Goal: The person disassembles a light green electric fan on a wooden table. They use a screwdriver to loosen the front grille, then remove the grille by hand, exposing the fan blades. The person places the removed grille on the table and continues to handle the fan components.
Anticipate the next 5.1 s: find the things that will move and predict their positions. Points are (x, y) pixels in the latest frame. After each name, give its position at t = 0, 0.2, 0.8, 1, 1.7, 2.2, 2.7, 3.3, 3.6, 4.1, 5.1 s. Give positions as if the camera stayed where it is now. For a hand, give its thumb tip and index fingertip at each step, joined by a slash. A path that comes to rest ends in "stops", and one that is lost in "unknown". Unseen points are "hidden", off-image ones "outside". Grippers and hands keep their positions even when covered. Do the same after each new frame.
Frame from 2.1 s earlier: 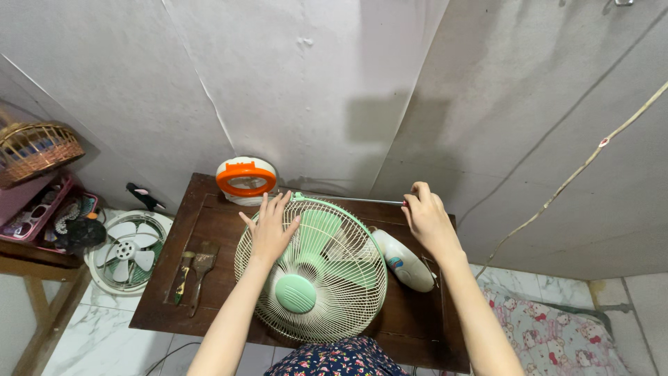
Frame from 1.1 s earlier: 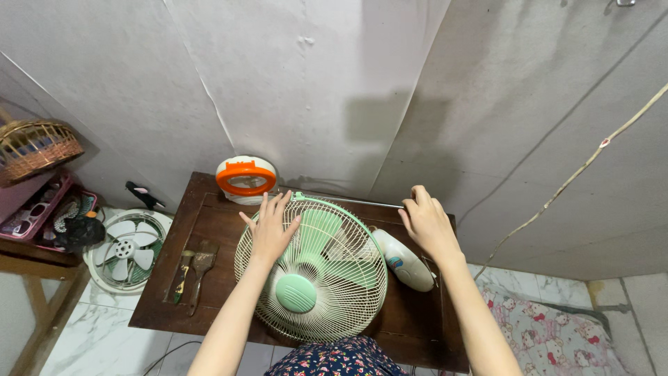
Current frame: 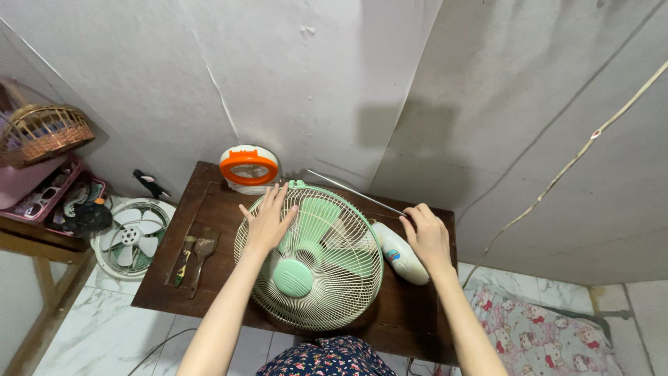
long screwdriver with blue handle: (371, 200) (366, 199) (343, 211) (324, 214) (229, 250) (214, 268) (215, 261) (205, 261) (195, 250) (179, 248) (169, 248)
left hand: (296, 207)/(283, 183) (293, 212)/(279, 188) (272, 231)/(257, 208) (253, 240)/(239, 217) (137, 289)/(124, 261) (113, 300)/(103, 271) (120, 280)/(109, 252) (114, 260)/(109, 233) (105, 250)/(103, 221) (106, 253)/(111, 226) (112, 253)/(114, 227)
right hand: (402, 217)/(406, 212) (397, 223)/(398, 219) (374, 231)/(376, 229) (355, 234)/(357, 230) (240, 279)/(248, 275) (220, 294)/(228, 294) (216, 278)/(220, 281) (202, 274)/(208, 274) (188, 272)/(194, 276) (160, 273)/(169, 276) (146, 263)/(165, 244)

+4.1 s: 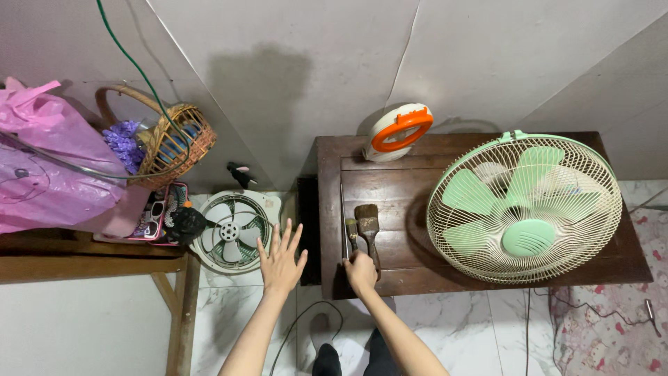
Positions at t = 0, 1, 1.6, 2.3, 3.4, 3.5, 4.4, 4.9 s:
left hand: (304, 252)/(299, 224) (311, 252)/(305, 224) (342, 254)/(334, 223) (457, 253)/(450, 216) (481, 180)/(456, 151) (480, 175)/(456, 149) (472, 172)/(451, 161) (482, 166)/(457, 160)
right hand: (344, 260)/(352, 261) (347, 254)/(363, 231) (391, 252)/(411, 223) (552, 249)/(595, 224) (610, 158)/(615, 145) (598, 155)/(601, 147) (577, 158)/(582, 158) (587, 154)/(588, 154)

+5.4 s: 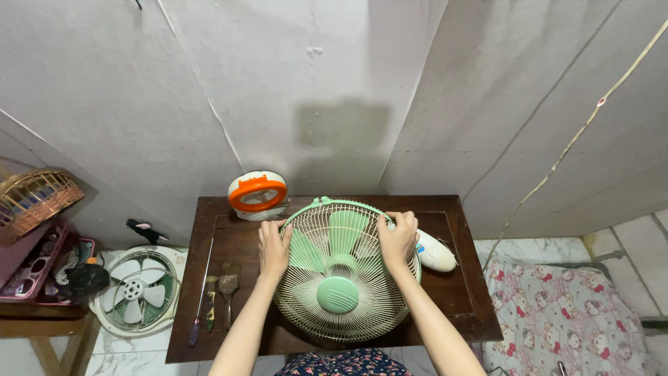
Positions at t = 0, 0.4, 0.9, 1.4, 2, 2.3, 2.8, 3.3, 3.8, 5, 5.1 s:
left hand: (292, 226)/(284, 223) (292, 226)/(284, 223) (289, 224)/(284, 223) (287, 227)/(284, 222) (280, 238)/(268, 232) (279, 239)/(268, 228) (287, 240)/(282, 226) (288, 245)/(283, 231) (275, 265)/(266, 255) (280, 261)/(271, 248) (281, 259)/(272, 247)
right hand: (381, 217)/(387, 218) (380, 218)/(386, 218) (378, 219)/(384, 217) (374, 220)/(383, 216) (356, 238)/(361, 218) (351, 244)/(364, 218) (350, 244)/(366, 218) (347, 242)/(363, 217) (344, 246)/(362, 216) (359, 245)/(379, 224) (359, 246)/(381, 225)

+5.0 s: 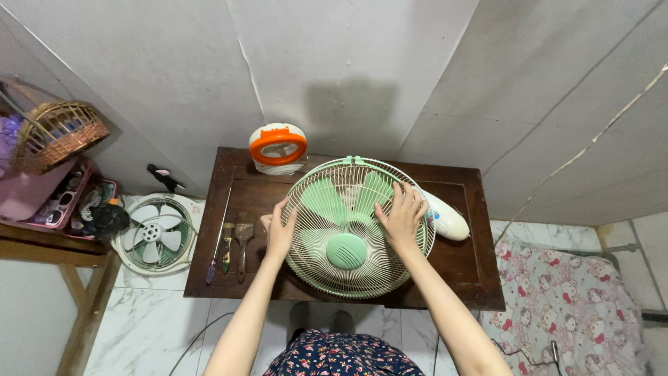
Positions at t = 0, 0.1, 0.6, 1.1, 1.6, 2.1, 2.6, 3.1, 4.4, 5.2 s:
front fan grille with green rim: (353, 235) (353, 236) (353, 235) (352, 237) (350, 240) (344, 244) (340, 244) (351, 251) (512, 272) (587, 248)
left hand: (294, 213)/(286, 200) (296, 211)/(287, 199) (298, 206)/(287, 193) (300, 207)/(287, 195) (295, 207)/(282, 196) (290, 213)/(278, 203) (292, 214)/(280, 202) (313, 223)/(293, 207) (465, 244)/(438, 214) (543, 207)/(525, 169)
right hand: (375, 204)/(397, 185) (376, 205)/(399, 186) (372, 206)/(401, 185) (374, 208)/(403, 186) (372, 212)/(402, 191) (366, 217)/(397, 196) (372, 225)/(408, 200) (401, 237)/(428, 213) (585, 289)/(619, 261) outside

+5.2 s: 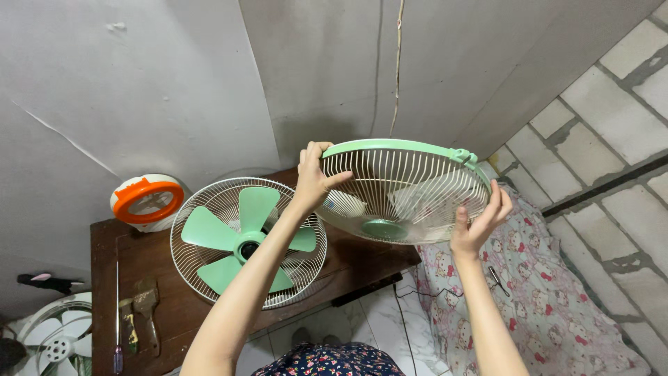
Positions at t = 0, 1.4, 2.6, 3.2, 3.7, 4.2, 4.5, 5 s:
front fan grille with green rim: (398, 195) (284, 138) (260, 143) (262, 148) (261, 150) (249, 150) (252, 150) (259, 148)
left hand: (353, 176)/(331, 149) (245, 136)/(218, 119) (218, 135)/(192, 129) (211, 134)/(206, 133) (207, 137)/(207, 142) (200, 131)/(201, 140) (205, 127)/(205, 135) (223, 124)/(221, 119)
right hand: (461, 210)/(495, 183) (336, 138)/(357, 113) (299, 125)/(318, 108) (298, 131)/(317, 112) (295, 130)/(309, 109) (291, 138)/(303, 115) (293, 138)/(306, 119) (304, 139)/(317, 115)

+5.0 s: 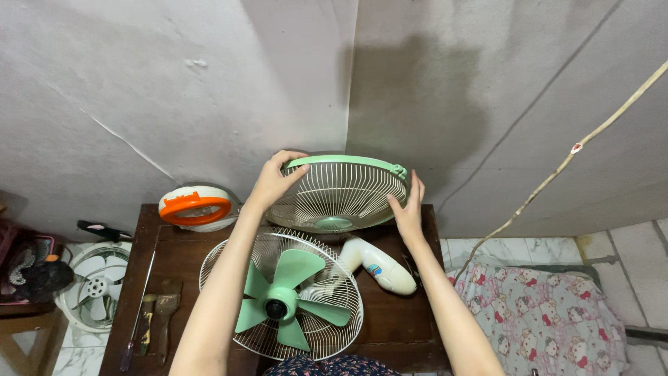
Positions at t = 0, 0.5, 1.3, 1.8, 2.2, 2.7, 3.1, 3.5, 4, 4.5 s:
front fan grille with green rim: (336, 195) (338, 197) (362, 237) (328, 257) (324, 262) (321, 265) (320, 264) (322, 261) (325, 269) (325, 272)
left hand: (307, 167)/(306, 157) (304, 172)/(297, 167) (303, 209)/(296, 209) (261, 247)/(250, 264) (256, 282)/(247, 296) (241, 320)/(231, 330) (224, 317)/(226, 327) (212, 266)/(195, 237) (230, 263)/(229, 239) (231, 261)/(235, 256)
right hand: (388, 195)/(414, 171) (390, 203)/(408, 175) (415, 253)/(455, 228) (398, 288)/(452, 252) (452, 271)/(429, 251) (416, 269)/(398, 263) (417, 282)/(412, 256) (415, 299)/(425, 257) (415, 313)/(433, 265) (415, 305)/(433, 266)

